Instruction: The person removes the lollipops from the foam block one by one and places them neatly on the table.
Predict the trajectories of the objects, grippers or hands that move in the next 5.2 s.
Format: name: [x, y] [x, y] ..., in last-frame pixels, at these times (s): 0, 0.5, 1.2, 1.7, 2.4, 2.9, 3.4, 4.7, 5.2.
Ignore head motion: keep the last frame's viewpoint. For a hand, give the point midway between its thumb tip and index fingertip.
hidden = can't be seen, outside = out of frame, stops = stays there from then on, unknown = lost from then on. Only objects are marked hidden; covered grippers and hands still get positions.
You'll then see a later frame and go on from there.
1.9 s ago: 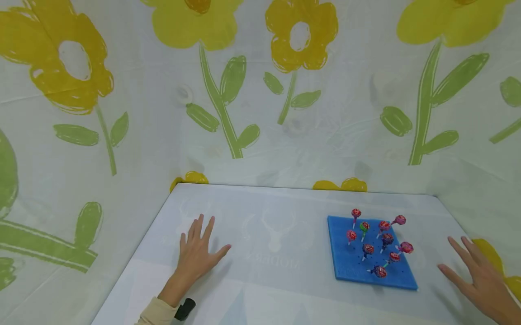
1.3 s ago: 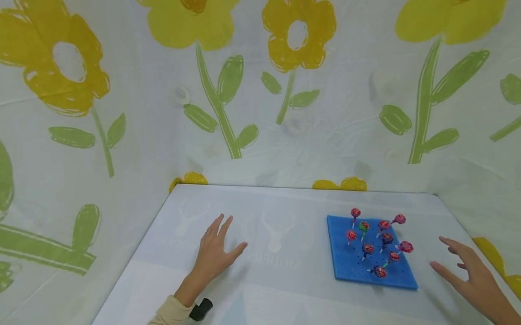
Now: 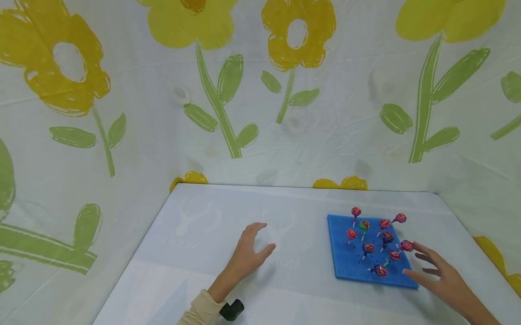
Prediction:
pink lollipop: [352, 234] [352, 234] [352, 234] [352, 234] [352, 235] [356, 237] [354, 232] [324, 210] [320, 208]
left hand: [269, 236] [287, 237] [314, 237] [334, 233] [354, 235] [357, 239] [356, 233] [325, 211] [321, 207]
right hand: [408, 255] [398, 267] [395, 268] stops

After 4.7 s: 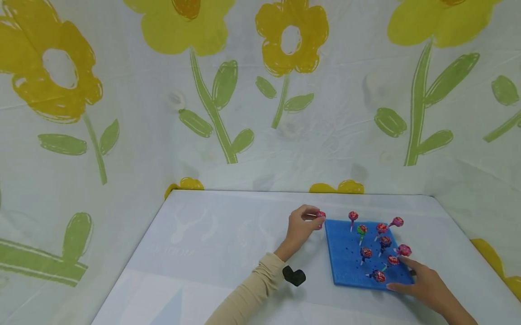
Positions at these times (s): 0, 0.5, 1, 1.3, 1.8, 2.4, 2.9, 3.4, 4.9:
pink lollipop: [321, 215] [317, 213] [311, 212] [310, 212] [310, 214] stops
left hand: [322, 215] [318, 212] [312, 210] [310, 211] [311, 213] [309, 215] stops

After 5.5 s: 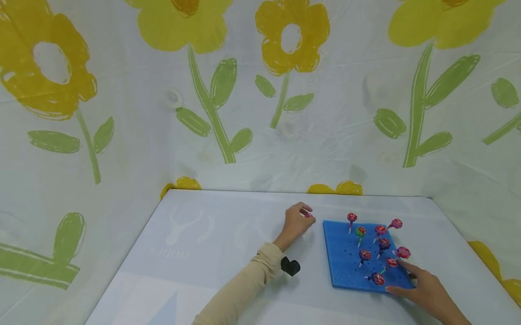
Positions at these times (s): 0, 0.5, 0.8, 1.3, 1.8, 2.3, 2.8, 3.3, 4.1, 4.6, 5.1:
purple lollipop: [378, 279] [378, 279] [378, 279] [378, 279] [378, 279] [378, 279] [378, 279] [379, 279] [382, 274] [376, 265] [363, 255]
left hand: [312, 215] [329, 222] [336, 228] [349, 245] [360, 262] [366, 272] [374, 276] [381, 282] [386, 276] [380, 267] [365, 256]

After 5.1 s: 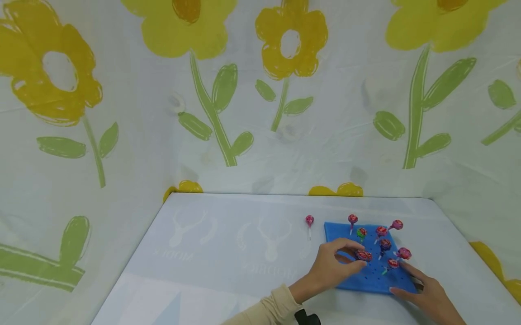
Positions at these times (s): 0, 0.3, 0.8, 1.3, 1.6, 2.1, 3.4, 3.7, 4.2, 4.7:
purple lollipop: [364, 255] [347, 245] [321, 226] [308, 219] [305, 218] [301, 214] [293, 211] stops
left hand: [365, 257] [351, 246] [324, 228] [312, 220] [309, 218] [304, 215] [295, 212] stops

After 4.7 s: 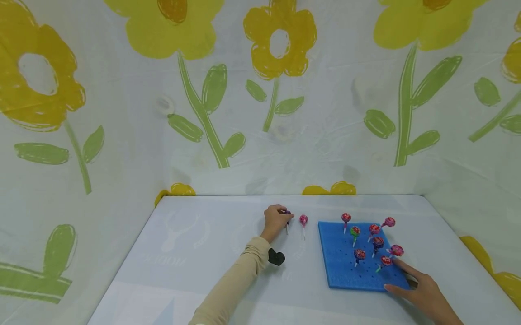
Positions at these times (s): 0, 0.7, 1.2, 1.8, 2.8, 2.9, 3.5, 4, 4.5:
left hand: [289, 214] [288, 209] [293, 208] [308, 216] [332, 232] [335, 234] [347, 244] [358, 252] [364, 257]

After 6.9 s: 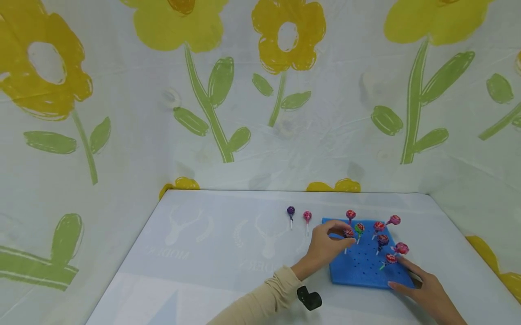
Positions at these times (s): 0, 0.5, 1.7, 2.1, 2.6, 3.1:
purple lollipop: [348, 233] [331, 222] [299, 205] [292, 204] [285, 203] [278, 201]
left hand: [353, 235] [335, 222] [302, 205] [294, 203] [289, 201] [281, 201]

